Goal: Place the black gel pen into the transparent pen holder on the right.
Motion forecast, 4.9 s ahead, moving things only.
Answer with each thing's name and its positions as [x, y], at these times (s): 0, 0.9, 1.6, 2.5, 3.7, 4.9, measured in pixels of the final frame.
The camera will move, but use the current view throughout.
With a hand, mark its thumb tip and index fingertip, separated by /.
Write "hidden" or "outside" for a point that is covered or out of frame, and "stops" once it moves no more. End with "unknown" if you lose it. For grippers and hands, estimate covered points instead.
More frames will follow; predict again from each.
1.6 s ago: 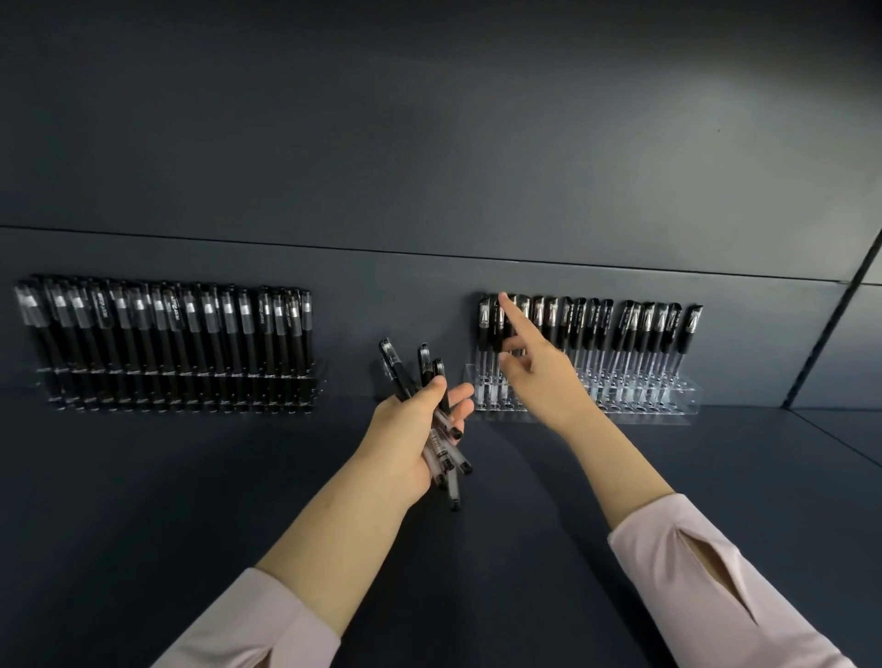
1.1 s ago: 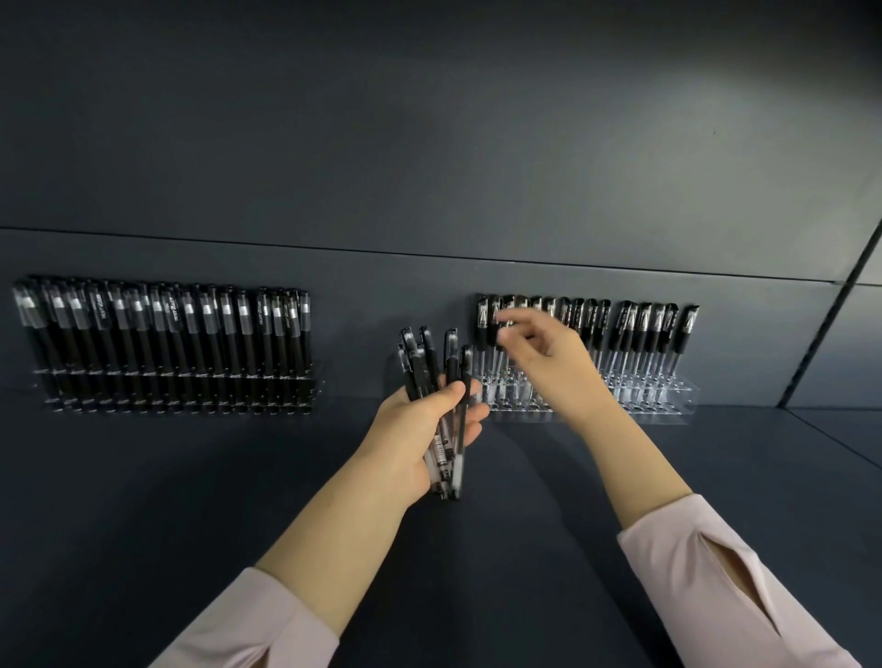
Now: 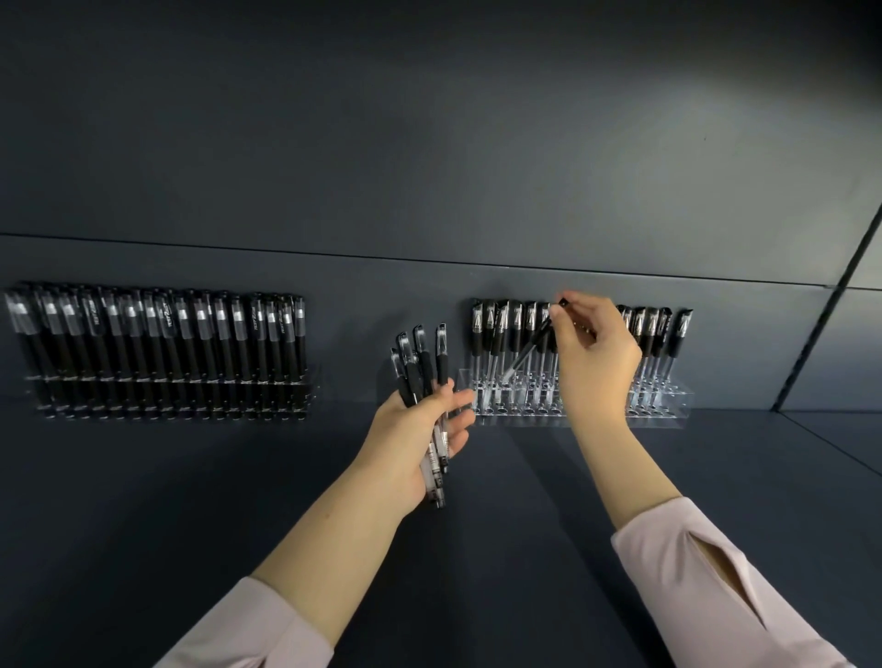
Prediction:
bunch of black gel pens: [427, 410] [432, 406] [436, 408] [443, 420] [439, 411] [443, 421]
black gel pen: hidden hidden [476, 389] [556, 337] hidden hidden
black gel pen: hidden hidden hidden hidden [470, 374] [561, 341]
left hand: [457, 387]/[455, 386] [464, 391]/[464, 382] [466, 388]/[477, 379] [474, 393]/[472, 402] [466, 382]/[472, 381] [460, 393]/[469, 402]
right hand: [559, 308]/[561, 294] [525, 327]/[526, 285] [492, 322]/[482, 320] [579, 304]/[592, 285] [509, 314]/[494, 316] [578, 309]/[592, 289]

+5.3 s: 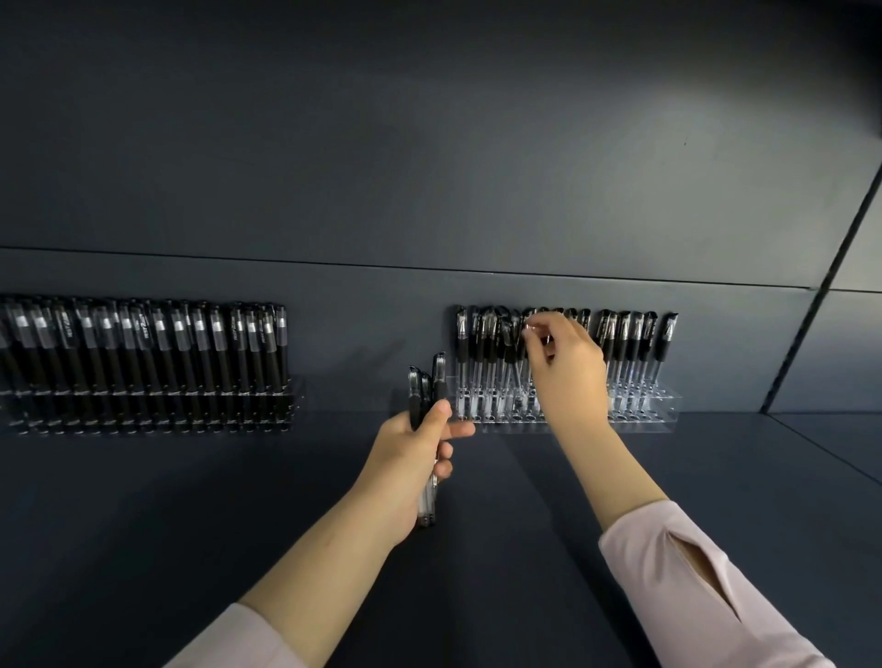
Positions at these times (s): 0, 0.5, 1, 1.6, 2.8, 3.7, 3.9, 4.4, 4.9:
bunch of black gel pens: [427, 434] [424, 432] [427, 433] [426, 430] [470, 411] [465, 419] [464, 418] hidden hidden
black gel pen: hidden hidden hidden [444, 398] [582, 332] [538, 355] [539, 357] hidden hidden
black gel pen: hidden hidden hidden hidden hidden hidden hidden [502, 381] [613, 339]
left hand: [445, 402]/[454, 413] [441, 399]/[452, 411] [437, 409]/[448, 414] [445, 398]/[451, 396] [492, 385]/[501, 389] [480, 389]/[493, 401] [478, 389]/[491, 400] [499, 387]/[496, 385] [469, 381]/[484, 404]
right hand: [534, 327]/[531, 315] [510, 360]/[518, 342] [510, 349]/[521, 355] [514, 363]/[524, 365] [606, 304]/[621, 274] [533, 350]/[548, 299] [535, 348]/[553, 299] [513, 349]/[516, 337] [649, 317]/[667, 302]

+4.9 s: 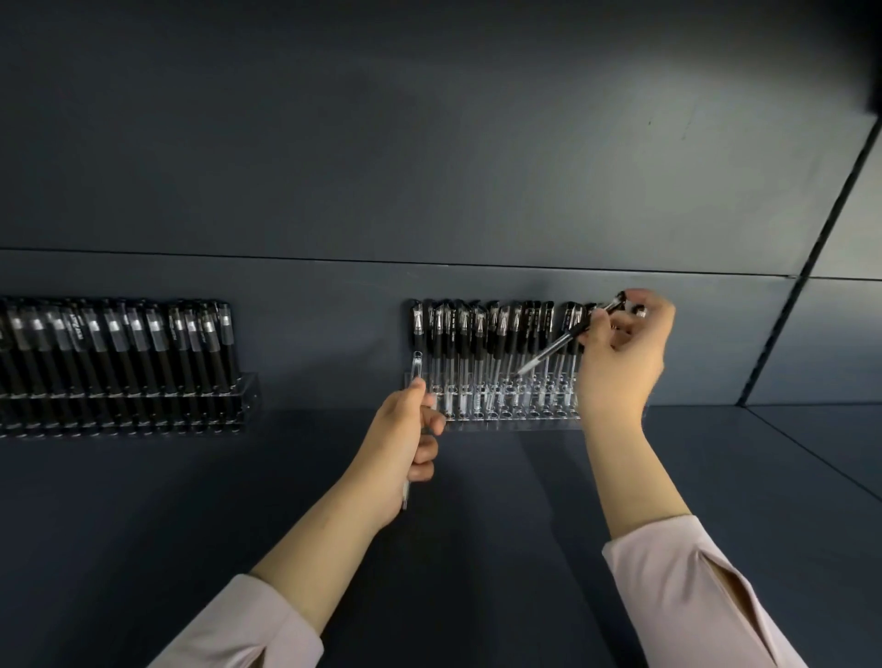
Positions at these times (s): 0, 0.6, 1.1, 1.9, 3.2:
black gel pen: [569, 335] [517, 357] [519, 356] hidden hidden
black gel pen: [412, 427] [417, 413] [424, 410] [495, 353] [538, 357]
left hand: [421, 380]/[436, 404] [423, 385]/[437, 387] [423, 395]/[434, 390] [459, 397]/[462, 393] [490, 420]/[485, 379]
right hand: [607, 311]/[626, 295] [525, 323]/[526, 292] [520, 323]/[527, 292] [514, 321]/[523, 306] [537, 346]/[535, 300]

